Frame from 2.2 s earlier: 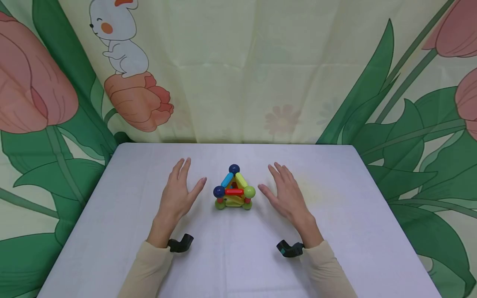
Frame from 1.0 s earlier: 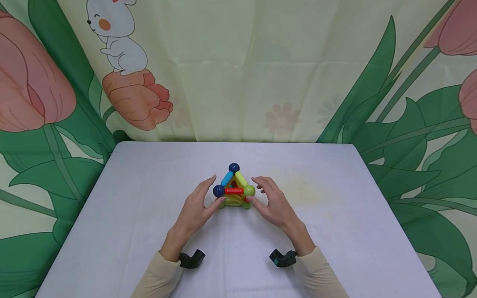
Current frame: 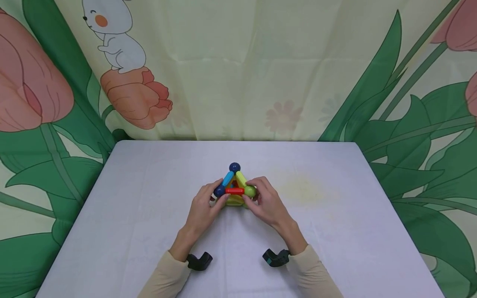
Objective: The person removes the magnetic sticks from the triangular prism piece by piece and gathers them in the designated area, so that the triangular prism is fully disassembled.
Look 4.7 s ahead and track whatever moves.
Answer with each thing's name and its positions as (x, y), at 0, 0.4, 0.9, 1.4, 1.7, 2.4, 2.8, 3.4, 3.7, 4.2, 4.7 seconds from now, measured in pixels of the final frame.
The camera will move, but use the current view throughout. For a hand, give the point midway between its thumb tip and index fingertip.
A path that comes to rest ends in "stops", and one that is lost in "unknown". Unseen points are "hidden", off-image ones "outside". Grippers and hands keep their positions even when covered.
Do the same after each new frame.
green magnetic ball: (250, 191) (250, 191) (250, 191) (250, 191) (250, 191) (249, 193) (253, 192) (261, 187) (264, 181) (264, 173) (259, 173)
right hand: (247, 192) (248, 192) (247, 193) (247, 193) (247, 193) (247, 194) (252, 193) (260, 188) (264, 181) (262, 173) (259, 171)

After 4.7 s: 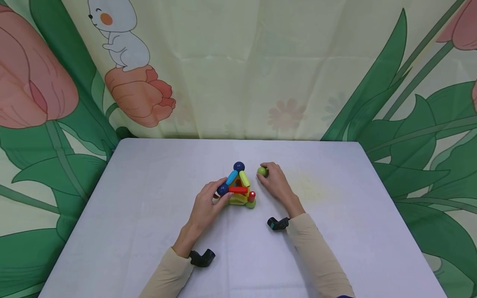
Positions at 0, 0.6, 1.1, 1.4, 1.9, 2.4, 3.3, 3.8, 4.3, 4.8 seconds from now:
green magnetic ball: (262, 171) (262, 172) (267, 199) stops
red magnetic stick: (238, 190) (238, 190) (238, 190) (238, 190) (238, 190) (238, 190) (234, 190) (236, 193) (243, 189) (257, 182)
right hand: (262, 170) (262, 170) (264, 169) (261, 172) (254, 184) (248, 191) (232, 192) (232, 193) (239, 189) (253, 183)

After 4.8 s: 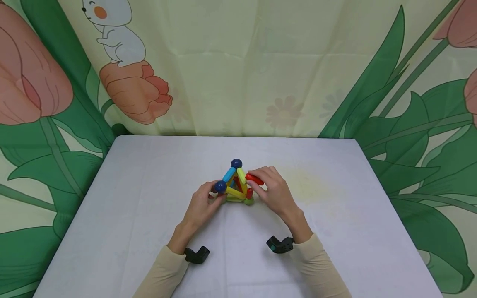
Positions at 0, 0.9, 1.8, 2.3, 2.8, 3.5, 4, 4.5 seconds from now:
red magnetic stick: (254, 179) (271, 178) (272, 183) (274, 171) (276, 167) stops
right hand: (250, 180) (270, 179) (273, 183) (276, 171) (278, 167) (275, 169) (258, 187) (246, 199)

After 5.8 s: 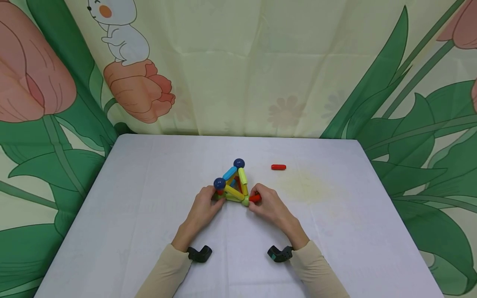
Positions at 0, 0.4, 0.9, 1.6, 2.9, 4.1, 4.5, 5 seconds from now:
red magnetic stick: (255, 198) (255, 200) (256, 198) (263, 190) (276, 175) (279, 172) stops
right hand: (253, 201) (254, 202) (254, 201) (260, 191) (275, 175) (279, 173) (275, 170) (259, 170)

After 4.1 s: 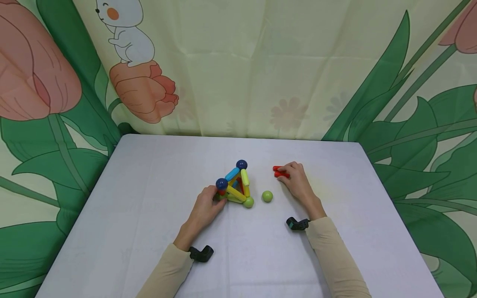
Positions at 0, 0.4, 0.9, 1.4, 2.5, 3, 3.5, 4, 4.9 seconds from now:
light green magnetic stick: (245, 177) (245, 177) (245, 177) (244, 177) (250, 176) (251, 175) (254, 174) (259, 173) (272, 175)
right hand: (282, 175) (277, 171) (262, 171) (246, 178) (247, 174) (249, 173) (251, 172) (255, 170) (272, 175)

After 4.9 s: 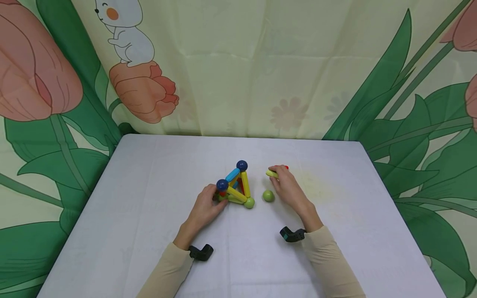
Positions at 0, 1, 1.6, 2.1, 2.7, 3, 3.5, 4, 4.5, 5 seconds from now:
light green magnetic stick: (272, 174) (279, 182) (282, 184) (285, 185) (285, 185) (285, 185) (285, 185) (285, 185) (285, 185) hidden
dark blue magnetic ball: (241, 166) (245, 167) (250, 173) (252, 173) (252, 174) (252, 173) (251, 174) (251, 174) (253, 175) (259, 170)
left hand: (227, 196) (226, 192) (225, 188) (222, 189) (236, 206) stops
right hand: (272, 174) (279, 183) (264, 175) (251, 175) (249, 174) (249, 174) (249, 174) (248, 176) (250, 176) (256, 172)

